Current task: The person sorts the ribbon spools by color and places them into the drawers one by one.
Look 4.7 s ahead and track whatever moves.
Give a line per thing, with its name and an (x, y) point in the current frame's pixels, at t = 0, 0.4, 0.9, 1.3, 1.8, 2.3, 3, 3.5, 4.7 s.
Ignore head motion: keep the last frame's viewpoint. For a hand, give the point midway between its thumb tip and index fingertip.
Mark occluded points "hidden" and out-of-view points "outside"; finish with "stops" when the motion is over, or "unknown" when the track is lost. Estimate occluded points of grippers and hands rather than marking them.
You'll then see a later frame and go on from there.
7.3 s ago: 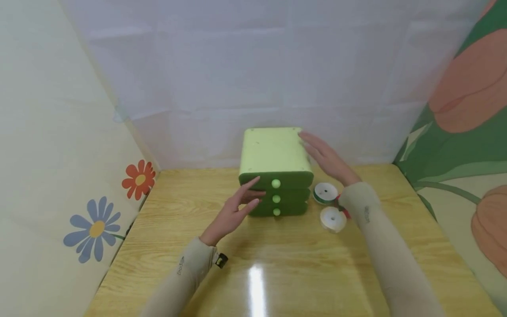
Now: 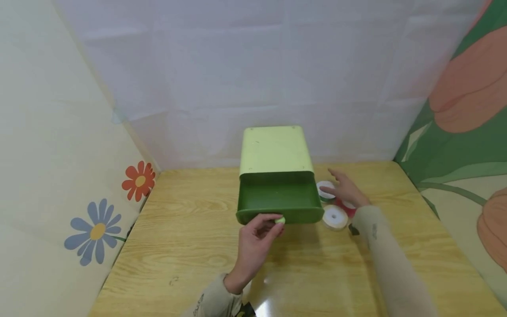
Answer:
green ribbon spool: (326, 190) (325, 190) (325, 189) (326, 182) (327, 173) (327, 161) (312, 174) (298, 184) (278, 200)
right hand: (316, 178) (314, 187) (314, 189) (313, 182) (316, 171) (318, 161) (302, 172) (287, 183) (287, 185)

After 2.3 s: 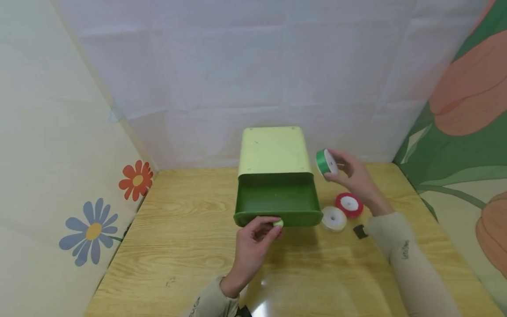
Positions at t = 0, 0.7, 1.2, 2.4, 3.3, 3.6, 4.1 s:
green ribbon spool: (326, 163) (311, 176) (297, 185) (277, 201) stops
right hand: (317, 162) (302, 173) (286, 185) (286, 187) (288, 151) stops

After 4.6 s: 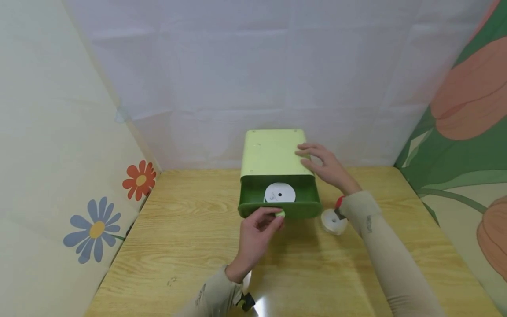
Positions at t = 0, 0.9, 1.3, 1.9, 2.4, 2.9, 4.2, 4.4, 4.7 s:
green top drawer with round knob: (280, 202) (278, 190) (278, 186) (278, 183) stops
left hand: (274, 215) (273, 196) (272, 191) (272, 186) (272, 185) (272, 185) (270, 203) stops

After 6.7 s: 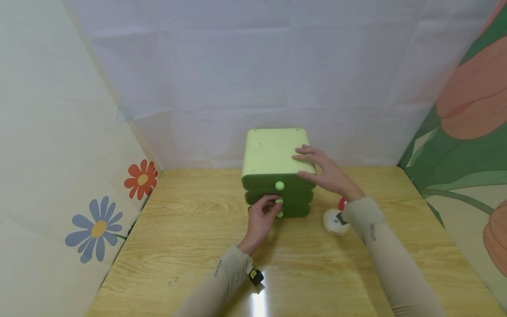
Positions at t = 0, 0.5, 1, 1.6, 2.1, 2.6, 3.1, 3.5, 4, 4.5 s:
green middle drawer with round knob: (280, 198) (280, 200) (279, 204) (279, 209) (281, 215) (280, 220) stops
left hand: (274, 201) (274, 204) (275, 209) (275, 217) (276, 228) (276, 237) stops

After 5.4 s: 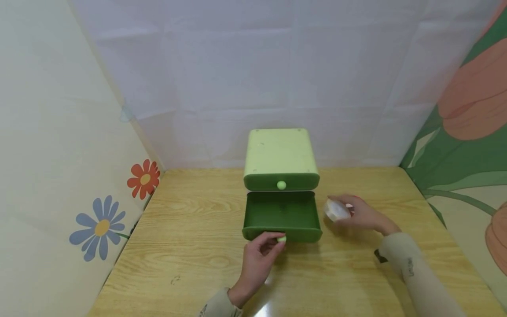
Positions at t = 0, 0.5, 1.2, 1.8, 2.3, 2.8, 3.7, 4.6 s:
cream ribbon spool: (337, 210) (340, 205) (322, 210) (314, 212) (293, 221) stops
right hand: (323, 209) (326, 202) (310, 210) (302, 214) (303, 213) (305, 207) (292, 173) (289, 173)

